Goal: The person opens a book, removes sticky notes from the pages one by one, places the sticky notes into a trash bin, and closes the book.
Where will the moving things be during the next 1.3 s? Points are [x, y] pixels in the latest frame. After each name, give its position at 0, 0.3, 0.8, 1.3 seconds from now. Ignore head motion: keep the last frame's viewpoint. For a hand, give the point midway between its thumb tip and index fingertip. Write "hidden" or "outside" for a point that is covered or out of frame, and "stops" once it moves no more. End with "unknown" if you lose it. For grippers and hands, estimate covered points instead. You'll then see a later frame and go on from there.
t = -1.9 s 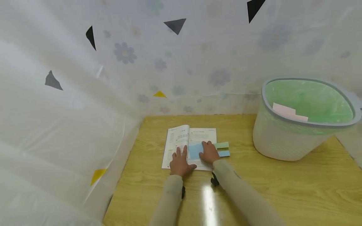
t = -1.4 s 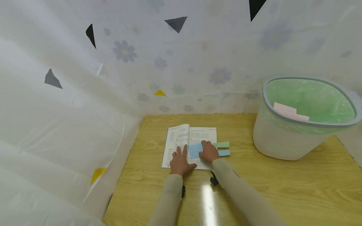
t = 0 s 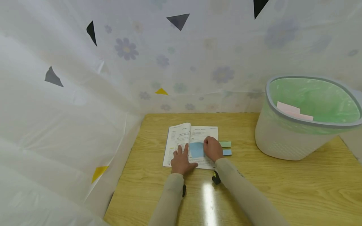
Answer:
large blue sticky note: [197, 149] [198, 149] [200, 146] [202, 136]
right hand: [206, 143] [207, 142] [210, 141] [213, 135]

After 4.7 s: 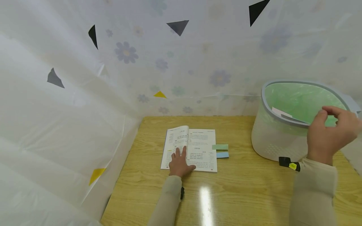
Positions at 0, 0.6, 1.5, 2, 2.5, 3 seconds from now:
right hand: [329, 105] [311, 116] [232, 137] [221, 144] stops

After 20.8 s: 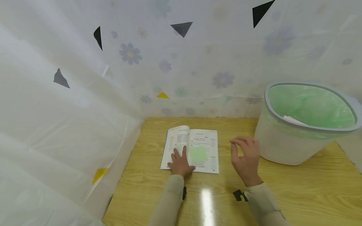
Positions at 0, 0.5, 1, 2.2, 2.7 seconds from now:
right hand: [233, 142] [207, 157] [206, 156] [199, 154] [200, 155]

